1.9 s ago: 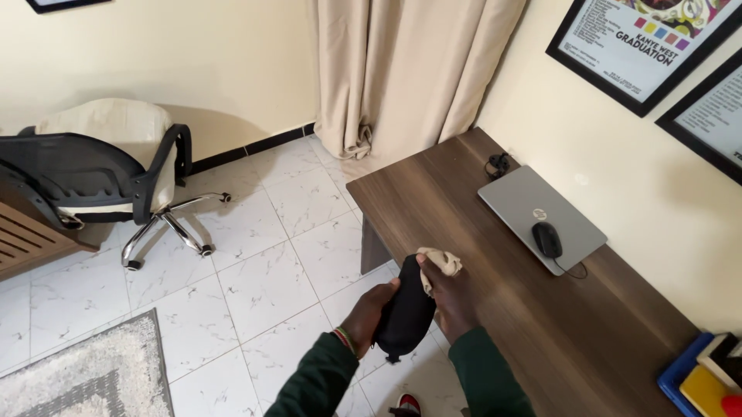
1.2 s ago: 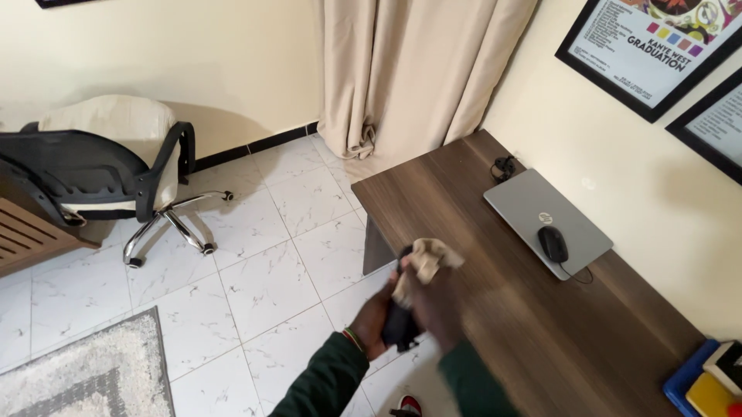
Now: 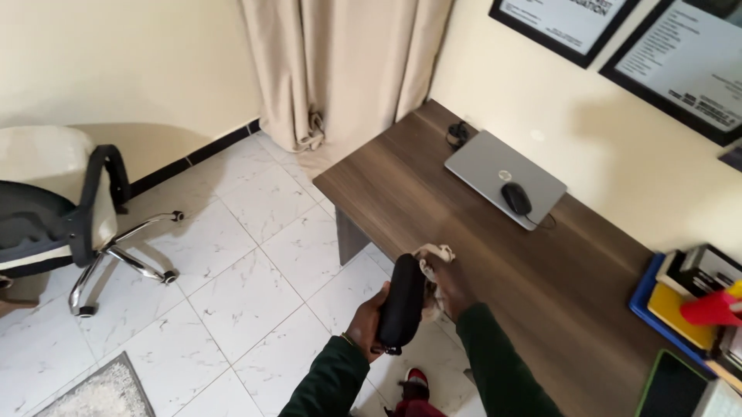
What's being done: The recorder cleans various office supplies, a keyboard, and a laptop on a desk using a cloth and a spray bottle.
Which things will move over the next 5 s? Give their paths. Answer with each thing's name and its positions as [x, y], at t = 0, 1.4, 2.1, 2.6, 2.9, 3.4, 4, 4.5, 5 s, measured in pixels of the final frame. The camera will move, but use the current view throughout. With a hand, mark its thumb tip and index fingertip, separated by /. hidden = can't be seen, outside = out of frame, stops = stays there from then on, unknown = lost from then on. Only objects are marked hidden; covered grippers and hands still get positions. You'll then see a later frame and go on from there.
black oblong portable speaker: [401, 302] [436, 268] outside outside outside outside outside outside outside
beige cleaning cloth: [434, 269] [438, 243] stops
wooden desk drawer with black handle: hidden hidden outside outside outside [544, 416] outside stops
left hand: [385, 282]/[414, 292] [436, 248]/[443, 249] outside outside outside outside outside outside outside
right hand: [427, 250]/[421, 254] [452, 246]/[446, 242] outside outside outside outside/[524, 404] outside outside outside

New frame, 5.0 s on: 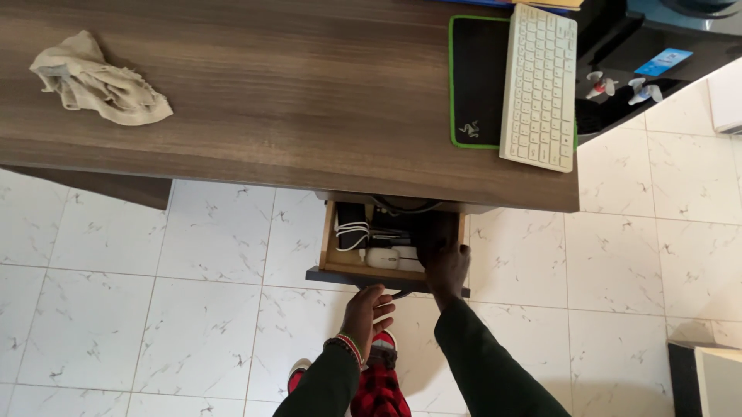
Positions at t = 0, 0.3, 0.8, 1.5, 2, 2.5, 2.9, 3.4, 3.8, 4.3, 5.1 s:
beige cleaning cloth: [100, 82] [100, 82] [100, 82] [100, 82] [100, 82] [100, 82] [100, 82] [120, 107] outside outside outside
wooden desk drawer with black handle: [392, 247] [392, 247] [396, 220] [398, 215] [398, 215] [398, 215] hidden hidden hidden hidden hidden
left hand: [376, 288]/[383, 286] [373, 274]/[378, 273] [361, 229]/[376, 229] [315, 226]/[341, 228] [154, 273]/[216, 246] outside/[23, 181] outside/[8, 103] [4, 57]/[45, 75] outside outside outside
right hand: [439, 249]/[448, 246] [429, 283]/[436, 282] [445, 237]/[431, 231] [438, 234]/[402, 227] [300, 237]/[284, 228] [85, 137]/[92, 142] [80, 48]/[89, 60] [105, 97]/[119, 87] outside outside outside

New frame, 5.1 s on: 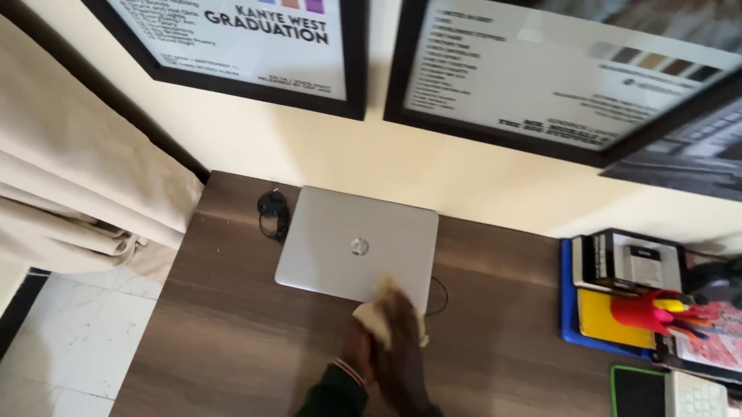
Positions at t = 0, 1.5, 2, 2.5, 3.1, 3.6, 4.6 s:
beige cleaning cloth: [383, 313] [434, 346] [427, 351] [454, 353] [451, 315] [403, 255] [340, 210]
black wired mouse: hidden hidden hidden [444, 386] [430, 339] [419, 337] [395, 333]
left hand: [380, 306]/[399, 304] [402, 346]/[421, 323] [402, 337]/[431, 327] [433, 355]/[435, 341] [441, 338]/[434, 319] [311, 289]/[303, 263] [281, 271]/[289, 255]
right hand: [378, 332]/[377, 304] [399, 367]/[419, 333] [413, 369]/[417, 344] [454, 333]/[453, 330] [459, 297]/[469, 288] [379, 271]/[395, 244] [314, 229]/[328, 201]

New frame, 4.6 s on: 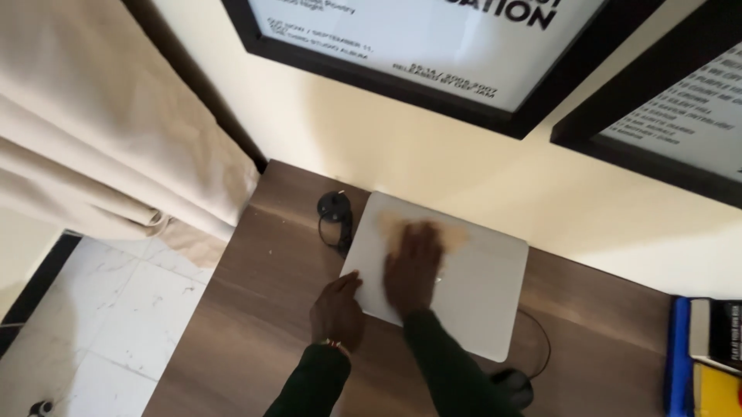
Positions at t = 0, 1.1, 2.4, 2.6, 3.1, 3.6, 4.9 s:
beige cleaning cloth: [420, 235] [453, 252] [500, 273] [423, 275] [380, 313] [435, 313] [385, 400]
black wired mouse: [511, 389] [511, 389] [511, 389] [511, 389] [511, 389] [511, 389] [528, 376]
silver HP laptop: [435, 275] [437, 300] [435, 304] [438, 309] [436, 307] [435, 312] [434, 316]
left hand: [350, 300]/[360, 282] [361, 327]/[333, 284] [358, 323]/[334, 283] [357, 320]/[342, 282] [351, 306]/[351, 306] [348, 316]/[341, 309] [373, 328]/[340, 297]
right hand: [389, 253]/[409, 223] [420, 261]/[437, 245] [475, 276]/[497, 258] [397, 290]/[411, 266] [388, 305]/[386, 290] [433, 307]/[441, 281] [520, 368]/[552, 373]

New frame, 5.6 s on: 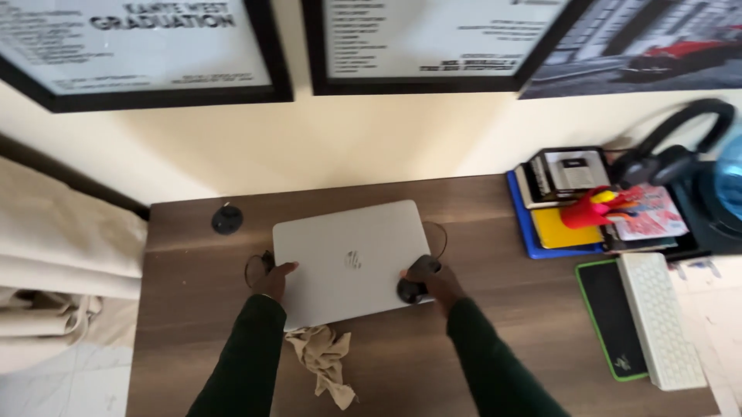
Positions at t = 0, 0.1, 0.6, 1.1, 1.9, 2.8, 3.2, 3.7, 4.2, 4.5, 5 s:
black wired mouse: [417, 279] [430, 290] [598, 346] outside [716, 318] outside outside hidden hidden hidden hidden
silver HP laptop: [352, 261] [364, 263] [515, 291] [672, 316] [661, 299] [700, 319] [700, 319] hidden hidden hidden hidden
left hand: [294, 262]/[292, 267] [303, 259]/[304, 258] [433, 266]/[411, 261] [567, 289]/[527, 288] [566, 299]/[523, 294] [548, 316]/[503, 305] [451, 396]/[410, 381] outside outside outside outside
right hand: [406, 274]/[411, 269] [419, 282]/[424, 279] [575, 333]/[588, 331] outside/[735, 354] [689, 313]/[717, 311] [640, 323]/[670, 297] [494, 389]/[506, 344] outside outside outside outside

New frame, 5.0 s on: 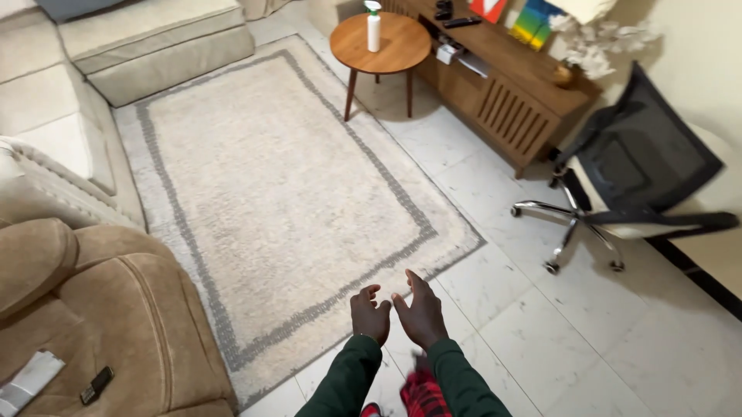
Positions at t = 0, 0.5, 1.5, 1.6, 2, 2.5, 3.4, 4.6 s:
white spray bottle with green nozzle: [373, 29] [373, 29] [373, 29] [373, 29] [373, 29] [373, 29] [368, 29] [459, 51]
left hand: [387, 302]/[376, 288] [388, 192]/[379, 183] [372, 68]/[367, 64] [370, 61]/[365, 58] [363, 31]/[358, 30] [358, 22]/[354, 23] [358, 20]/[352, 19] [449, 52]/[464, 38]
right hand: [394, 296]/[409, 271] [395, 174]/[406, 160] [378, 53]/[387, 47] [378, 47]/[386, 41] [371, 16]/[376, 13] [369, 9]/[374, 7] [374, 14]/[374, 16] [452, 35]/[459, 45]

